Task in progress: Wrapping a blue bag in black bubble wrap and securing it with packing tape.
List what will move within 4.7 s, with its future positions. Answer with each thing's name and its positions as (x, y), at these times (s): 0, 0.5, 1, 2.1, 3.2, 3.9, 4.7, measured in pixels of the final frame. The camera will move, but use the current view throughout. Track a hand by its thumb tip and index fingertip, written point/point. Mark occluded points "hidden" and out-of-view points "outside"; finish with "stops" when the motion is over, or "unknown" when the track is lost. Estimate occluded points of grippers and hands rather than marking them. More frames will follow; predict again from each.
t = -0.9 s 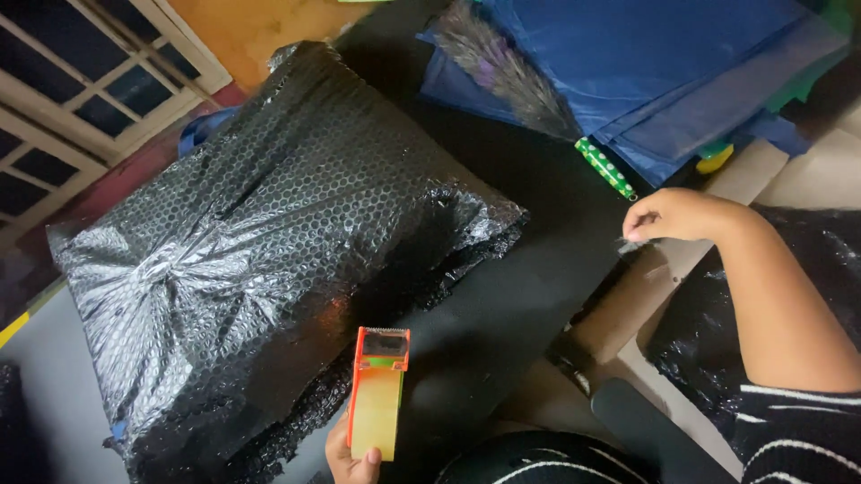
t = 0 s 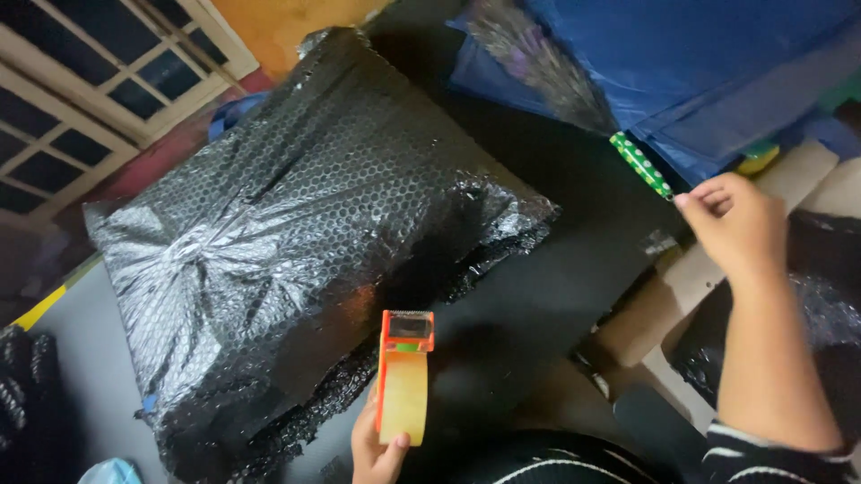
orange tape dispenser with tape roll: (404, 378) (413, 391) (409, 396) (415, 395) (428, 406) (427, 393) (412, 410)
clear tape strip: hidden hidden hidden (439, 354) (465, 338) (465, 317) (459, 308)
left hand: (404, 432)/(399, 396) (442, 444)/(424, 418) (439, 447)/(428, 426) (440, 473)/(424, 434) (435, 461)/(413, 452) (438, 452)/(425, 438) (416, 462)/(420, 421)
right hand: (676, 204)/(684, 205) (421, 344)/(420, 317) (428, 353)/(429, 347) (444, 335)/(468, 331) (450, 321)/(476, 320) (473, 291)/(500, 291) (469, 314)/(480, 314)

